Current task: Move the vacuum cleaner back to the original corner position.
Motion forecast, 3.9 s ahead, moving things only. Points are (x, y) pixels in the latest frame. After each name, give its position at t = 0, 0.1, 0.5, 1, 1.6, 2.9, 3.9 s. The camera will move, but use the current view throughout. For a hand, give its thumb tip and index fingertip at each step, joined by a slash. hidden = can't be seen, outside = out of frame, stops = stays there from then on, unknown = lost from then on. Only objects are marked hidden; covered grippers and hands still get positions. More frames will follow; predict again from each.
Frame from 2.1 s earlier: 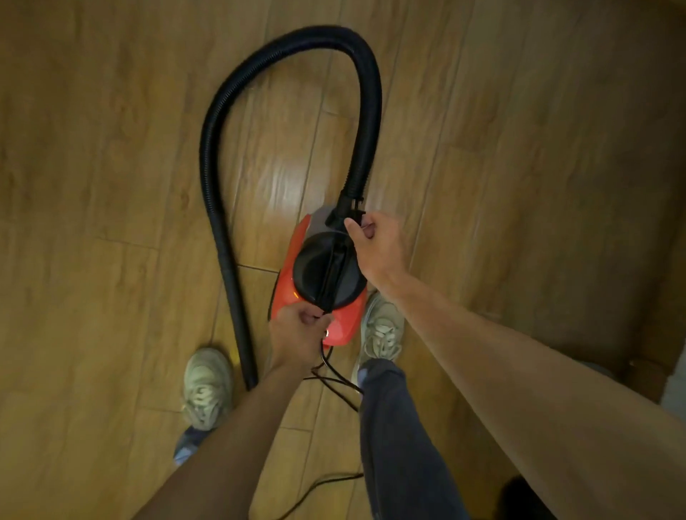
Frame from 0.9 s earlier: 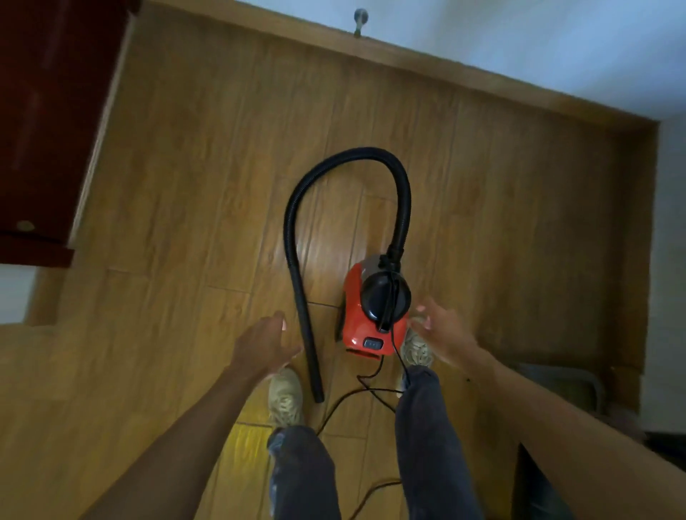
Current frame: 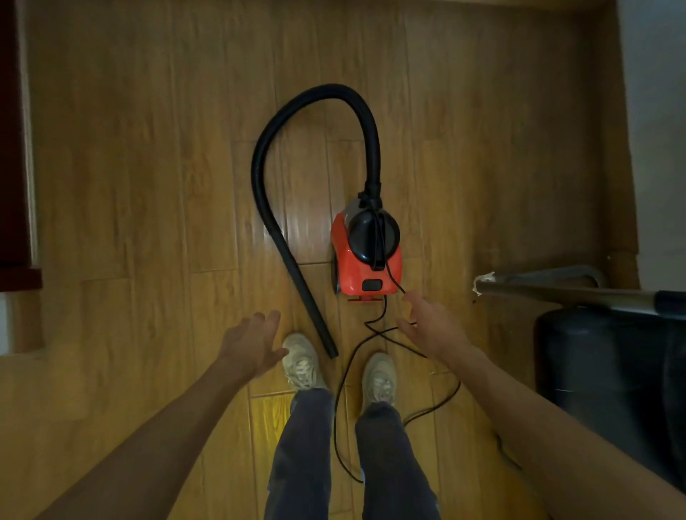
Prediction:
red and black vacuum cleaner: (367, 250) (367, 250) (367, 250) (366, 249) (366, 249) (205, 176) outside
black vacuum hose with wand: (258, 177) (258, 177) (258, 177) (271, 224) (262, 214) outside hidden
black power cord: (379, 333) (379, 333) (379, 333) (379, 333) (379, 333) (345, 290) outside
left hand: (290, 344)/(276, 319) (294, 342)/(279, 317) (312, 298)/(294, 293) (307, 273)/(290, 277) (295, 264)/(281, 262) (33, 286)/outside outside
right hand: (397, 316)/(403, 300) (395, 310)/(399, 294) (383, 255)/(392, 247) (370, 224)/(373, 224) (371, 221)/(375, 224) (96, 31)/(120, 37) unknown

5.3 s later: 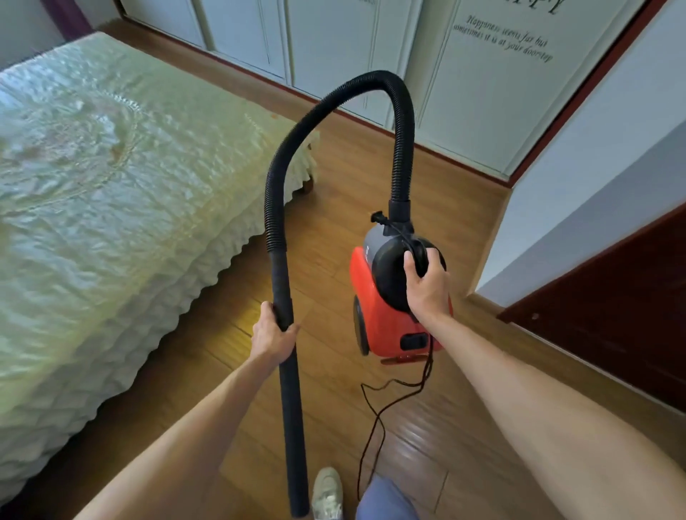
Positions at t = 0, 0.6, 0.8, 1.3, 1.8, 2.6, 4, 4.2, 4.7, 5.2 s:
red and black vacuum cleaner: (396, 295) (389, 174) (401, 124) (407, 31) outside outside outside outside outside outside
black vacuum hose with wand: (274, 220) (267, 111) (280, 56) outside outside outside outside outside outside outside
black power cord: (402, 391) (403, 275) (410, 225) (422, 139) (401, 71) (364, 9) outside outside outside outside
left hand: (297, 322)/(282, 314) (297, 212)/(280, 204) (308, 156)/(290, 147) (324, 45)/(310, 38) outside outside outside outside outside outside
right hand: (410, 252)/(413, 261) (402, 117)/(405, 126) (407, 60)/(408, 72) outside outside outside outside outside outside outside

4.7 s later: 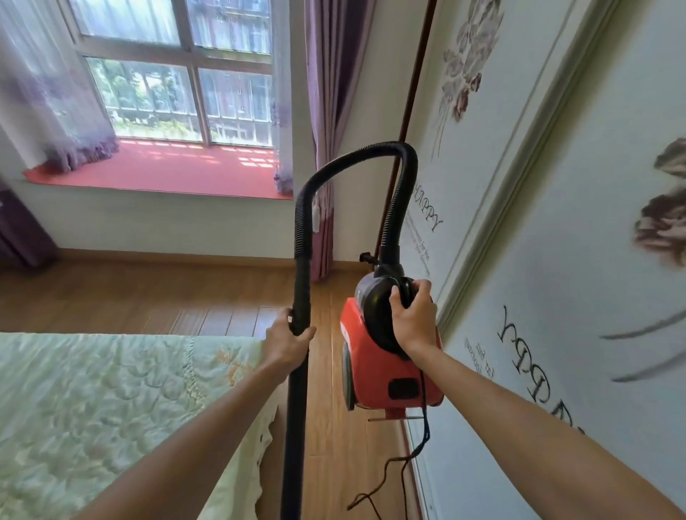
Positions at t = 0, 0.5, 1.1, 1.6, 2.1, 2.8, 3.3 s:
red and black vacuum cleaner: (386, 344) (378, 263) (377, 237) (357, 238) (358, 262) (356, 290) (355, 290)
black vacuum hose with wand: (303, 236) (323, 185) (336, 187) (330, 208) (334, 240) (332, 273) (330, 277)
black power cord: (405, 460) (381, 325) (379, 275) (358, 259) (358, 277) (364, 304) (361, 303)
left hand: (315, 325)/(301, 312) (328, 247)/(318, 241) (341, 228)/(333, 225) (334, 239)/(328, 237) (338, 272)/(333, 268) (339, 298)/(332, 296) (336, 301)/(328, 299)
right hand: (397, 286)/(407, 287) (387, 226)/(395, 228) (379, 214)/(385, 217) (365, 225)/(369, 227) (363, 253)/(365, 255) (359, 277)/(361, 280) (358, 276)/(362, 278)

